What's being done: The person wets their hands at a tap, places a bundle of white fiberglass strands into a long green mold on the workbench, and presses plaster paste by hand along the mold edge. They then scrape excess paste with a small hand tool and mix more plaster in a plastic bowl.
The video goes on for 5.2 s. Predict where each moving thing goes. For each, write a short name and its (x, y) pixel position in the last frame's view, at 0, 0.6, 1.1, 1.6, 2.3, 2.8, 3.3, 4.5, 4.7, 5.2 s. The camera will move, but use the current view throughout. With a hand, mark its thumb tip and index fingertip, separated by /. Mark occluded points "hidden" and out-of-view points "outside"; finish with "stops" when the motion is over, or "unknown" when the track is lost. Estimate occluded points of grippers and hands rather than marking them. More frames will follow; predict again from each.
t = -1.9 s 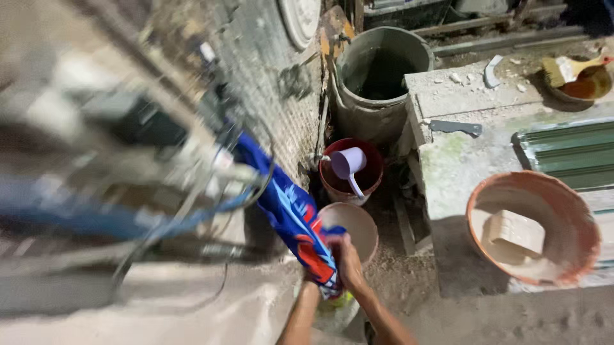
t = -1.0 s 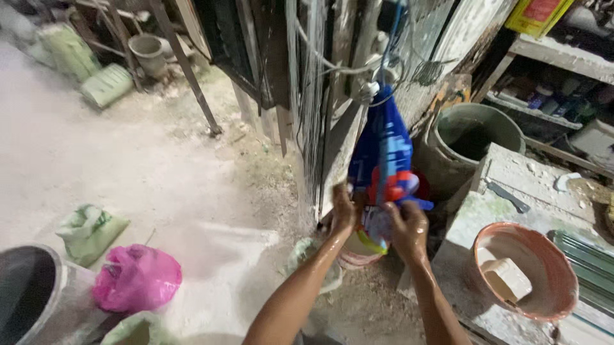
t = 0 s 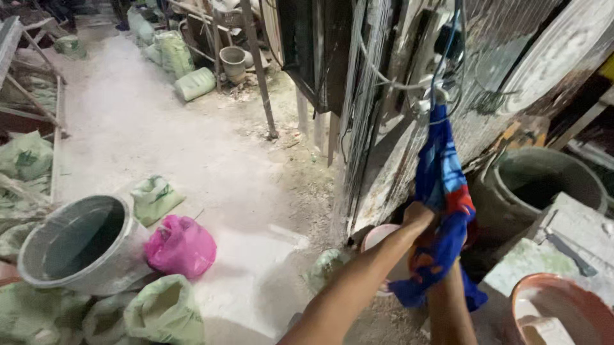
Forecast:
blue patterned cloth: (445, 201) (428, 192) (405, 193) stops
bundle of white fiberglass strands: hidden hidden hidden hidden hidden hidden hidden (93, 278) (83, 263) (58, 245)
left hand: (452, 207)/(428, 207) (441, 221)/(436, 219) (306, 280)/(300, 276) (195, 243)/(185, 239) (72, 257)/(66, 270) (101, 249)/(106, 263) (132, 225)/(137, 235) (90, 243)/(102, 246) (88, 242)/(93, 249) (54, 230)/(33, 254)
right hand: (445, 210)/(446, 223) (444, 203)/(454, 210) (389, 257)/(406, 257) (222, 221)/(241, 203) (102, 215)/(107, 195) (100, 225)/(93, 217) (106, 218)/(93, 215) (97, 276)/(88, 278) (89, 267)/(80, 271) (60, 249)/(55, 258)

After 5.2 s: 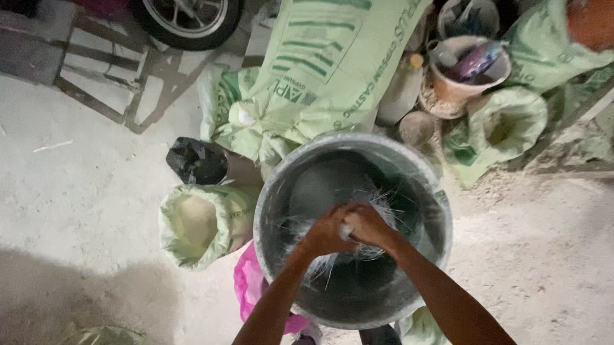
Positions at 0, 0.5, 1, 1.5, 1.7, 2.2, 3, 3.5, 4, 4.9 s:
bundle of white fiberglass strands: (343, 233) (331, 196) (208, 193) outside outside hidden hidden hidden hidden hidden
left hand: (364, 251)/(360, 200) (341, 191)/(323, 161) (189, 193)/(186, 173) outside unknown
right hand: (343, 227)/(335, 214) (329, 189)/(328, 160) (340, 215)/(336, 199) (233, 197)/(262, 168) outside/(19, 213) outside outside outside outside outside

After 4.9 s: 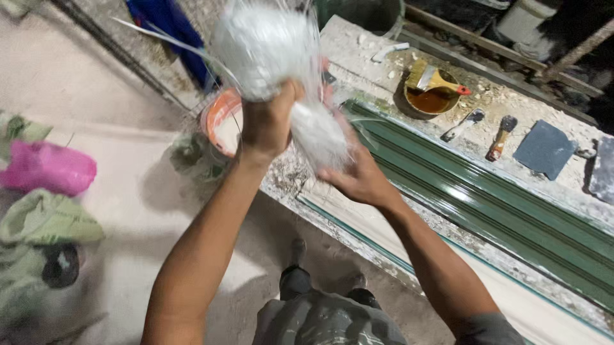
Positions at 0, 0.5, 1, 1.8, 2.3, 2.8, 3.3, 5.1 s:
bundle of white fiberglass strands: (286, 86) (259, 73) (272, 7) (303, 67) (305, 63) (325, 75) (360, 106) (413, 131)
left hand: (286, 80)/(295, 89) (264, 91)/(271, 72) (276, 13)/outside (310, 79)/(313, 63) (319, 75)/(329, 81) (327, 82)/(347, 82) (375, 130)/(384, 131) (421, 142)/(425, 135)
right hand: (329, 162)/(336, 133) (340, 176)/(351, 164) (336, 194)/(345, 190) (384, 206)/(395, 207) (398, 241)/(406, 244) (404, 237)/(405, 239) (424, 239)/(428, 244) (476, 257)/(476, 267)

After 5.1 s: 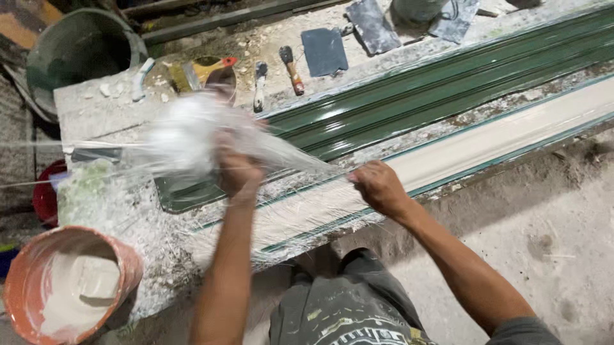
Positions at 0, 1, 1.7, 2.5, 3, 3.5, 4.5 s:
bundle of white fiberglass strands: (216, 136) (345, 148) (309, 123) (331, 108) (380, 70) (435, 115) (430, 99)
left hand: (230, 140)/(230, 129) (353, 140)/(350, 131) (309, 114)/(311, 109) (349, 108)/(351, 99) (370, 71)/(365, 61) (437, 107)/(446, 105) (452, 104)/(447, 97)
right hand: (352, 178)/(360, 182) (399, 165)/(392, 161) (439, 155)/(434, 153) (488, 145)/(491, 144) (494, 126)/(499, 130) (520, 112)/(498, 100) (543, 105)/(542, 93)

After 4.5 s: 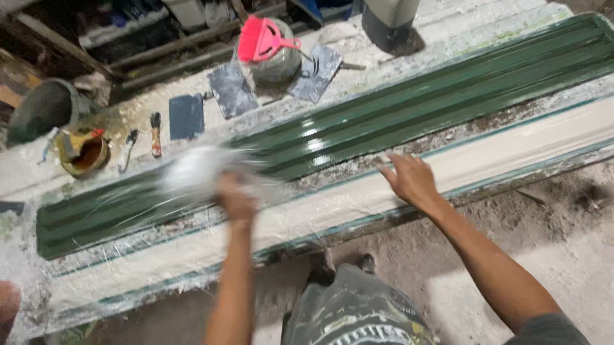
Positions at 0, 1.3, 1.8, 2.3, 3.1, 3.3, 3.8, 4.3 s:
bundle of white fiberglass strands: (211, 176) (303, 153) (234, 144) (222, 98) (370, 128) (374, 116) (408, 116) (436, 110)
left hand: (249, 177)/(242, 170) (314, 148)/(324, 160) (272, 149)/(272, 137) (239, 91)/(249, 86) (386, 116)/(392, 124) (389, 110)/(395, 107) (418, 111)/(423, 107) (442, 115)/(447, 113)
right hand: (381, 170)/(388, 155) (394, 150)/(401, 133) (388, 176)/(402, 166) (445, 166)/(453, 168) (468, 131)/(466, 122) (460, 138)/(455, 145) (470, 131)/(460, 132) (504, 114)/(502, 120)

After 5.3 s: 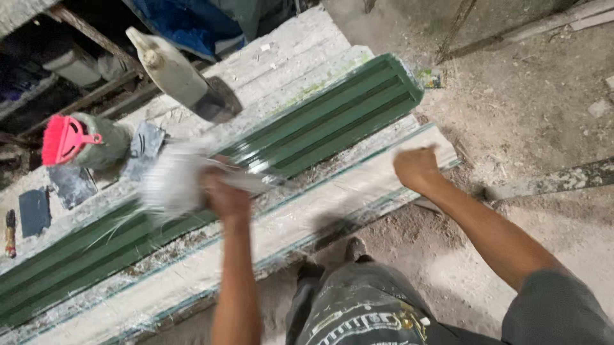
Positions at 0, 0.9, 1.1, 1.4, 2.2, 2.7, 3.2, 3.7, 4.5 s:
bundle of white fiberglass strands: (192, 178) (245, 145) (237, 157) (324, 133) (257, 93) (300, 138) (173, 192) (111, 201) (129, 237)
left hand: (205, 167)/(212, 156) (273, 139)/(275, 138) (274, 156)/(272, 150) (344, 142)/(341, 127) (282, 90)/(298, 85) (324, 146)/(321, 140) (190, 180)/(201, 167) (122, 194)/(142, 167) (129, 239)/(137, 219)
right hand: (377, 167)/(389, 153) (357, 163)/(354, 158) (417, 126)/(415, 112) (376, 141)/(369, 136) (406, 128)/(411, 136) (354, 147)/(346, 135) (366, 163)/(375, 154) (255, 193)/(258, 193) (153, 253)/(171, 235)

